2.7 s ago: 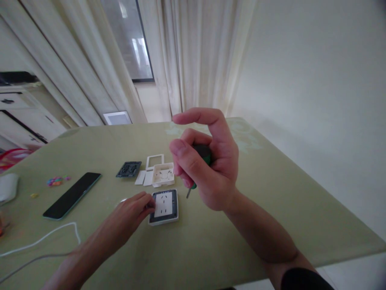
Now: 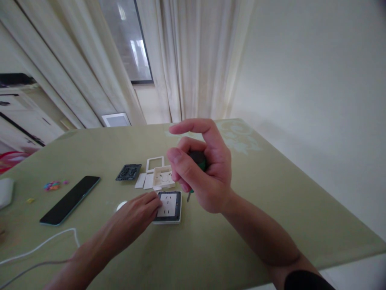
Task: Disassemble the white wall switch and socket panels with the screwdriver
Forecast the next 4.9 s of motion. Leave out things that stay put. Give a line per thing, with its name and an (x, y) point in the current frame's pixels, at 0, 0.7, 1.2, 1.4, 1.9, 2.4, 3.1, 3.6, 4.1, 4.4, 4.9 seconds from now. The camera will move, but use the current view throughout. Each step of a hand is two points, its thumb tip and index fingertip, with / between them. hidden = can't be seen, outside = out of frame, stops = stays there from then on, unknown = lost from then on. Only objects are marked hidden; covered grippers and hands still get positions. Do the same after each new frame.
green and black screwdriver: (197, 167) (196, 168) (196, 168) (196, 167) (215, 156) (246, 147) hidden hidden hidden (168, 178) (169, 177)
small metal screw: hidden hidden hidden hidden (182, 185) (196, 164) stops
left hand: (156, 206)/(160, 211) (155, 206)/(164, 206) (159, 205)/(166, 205) (154, 206)/(167, 202) (179, 177)/(181, 180) (192, 160)/(193, 163) (172, 216)/(176, 194) (175, 218)/(178, 196) (173, 215)/(178, 197) (174, 217)/(178, 193) (174, 218)/(177, 188)
right hand: (166, 160)/(174, 133) (166, 160)/(173, 135) (164, 160)/(173, 134) (164, 159)/(173, 133) (202, 120)/(209, 103) (243, 101)/(258, 84) (160, 156)/(173, 181) (149, 170)/(165, 190) (142, 182)/(152, 195) (147, 182)/(169, 179) (159, 178)/(164, 179)

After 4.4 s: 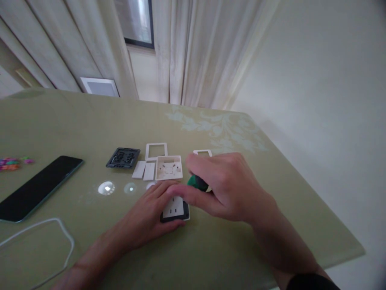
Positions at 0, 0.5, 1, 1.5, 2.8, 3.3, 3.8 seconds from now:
green and black screwdriver: (197, 184) (196, 181) (195, 190) (197, 189) (202, 181) (198, 185) (203, 175)
right hand: (169, 189)/(195, 183) (184, 182)/(187, 182) (180, 191)/(190, 185) (187, 194)/(181, 191) (186, 183)/(187, 176) (189, 183)/(185, 178) (192, 177)/(194, 175)

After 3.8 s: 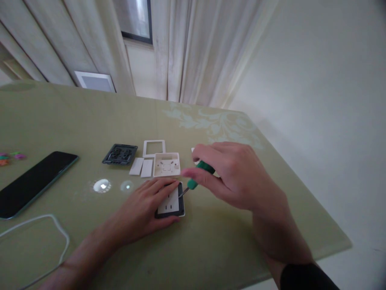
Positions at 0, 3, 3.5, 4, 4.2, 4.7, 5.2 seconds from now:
green and black screwdriver: (201, 172) (190, 188) (189, 186) (189, 183) (180, 178) (184, 185) (179, 178)
black and white socket panel: (170, 201) (162, 214) (162, 214) (162, 213) (162, 212) stops
left hand: (175, 214)/(181, 185) (170, 192)/(168, 197) (168, 191)/(174, 193) unknown
right hand: (190, 173)/(192, 171) (156, 198)/(147, 169) (156, 196)/(151, 167) (154, 194)/(153, 164) (153, 194)/(152, 163) (149, 201)/(149, 165) (151, 198)/(156, 159)

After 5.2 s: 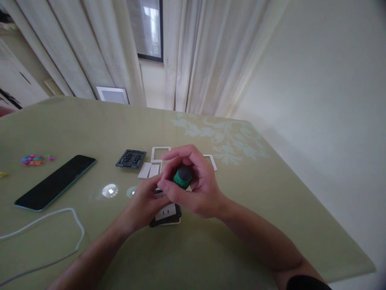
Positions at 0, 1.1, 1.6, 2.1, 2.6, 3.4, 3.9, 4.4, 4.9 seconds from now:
green and black screwdriver: (182, 178) (222, 160) (221, 159) (220, 160) (181, 175) (186, 174) (184, 175) (185, 169) (187, 169)
black and white socket panel: (165, 210) (167, 214) (171, 203) (163, 199) (156, 194) (160, 195) (163, 198) (162, 194) (164, 192)
left hand: (180, 189)/(180, 179) (164, 224)/(182, 197) (171, 218)/(177, 190) (166, 207)/(175, 179) (151, 174)/(160, 177) unknown
right hand: (159, 194)/(164, 161) (203, 145)/(209, 131) (201, 146)/(208, 132) (198, 147)/(204, 134) (164, 181)/(164, 177) (170, 180)/(167, 181) (171, 183)/(171, 182) (167, 180)/(169, 171) (167, 179)/(167, 174)

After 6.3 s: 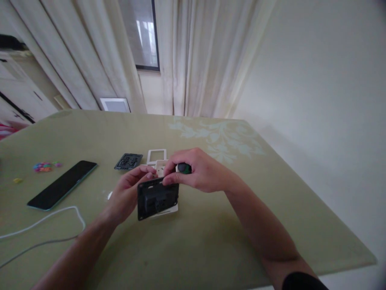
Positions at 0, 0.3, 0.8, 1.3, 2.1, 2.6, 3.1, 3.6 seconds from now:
green and black screwdriver: (184, 168) (223, 139) (240, 131) (182, 169) (188, 209) (197, 213) (218, 199) (241, 179)
black and white socket panel: (157, 198) (191, 142) (206, 133) (169, 178) (166, 206) (177, 209) (183, 214) (195, 195)
white socket back box: (168, 210) (168, 210) (168, 210) (163, 204) (162, 220) (175, 229) (187, 245) (201, 221)
small metal screw: (154, 173) (191, 173) hidden hidden hidden hidden hidden hidden
left hand: (157, 178)/(156, 175) (188, 170)/(190, 172) (199, 156)/(196, 155) (159, 207)/(158, 189) (160, 212)/(162, 195) (176, 226)/(176, 194) (185, 233)/(183, 203) (200, 210)/(191, 186)
right hand: (162, 183)/(166, 180) (199, 135)/(202, 139) (217, 125)/(219, 129) (171, 171)/(175, 171) (173, 225)/(172, 208) (180, 233)/(184, 204) (201, 201)/(202, 190) (251, 167)/(249, 161)

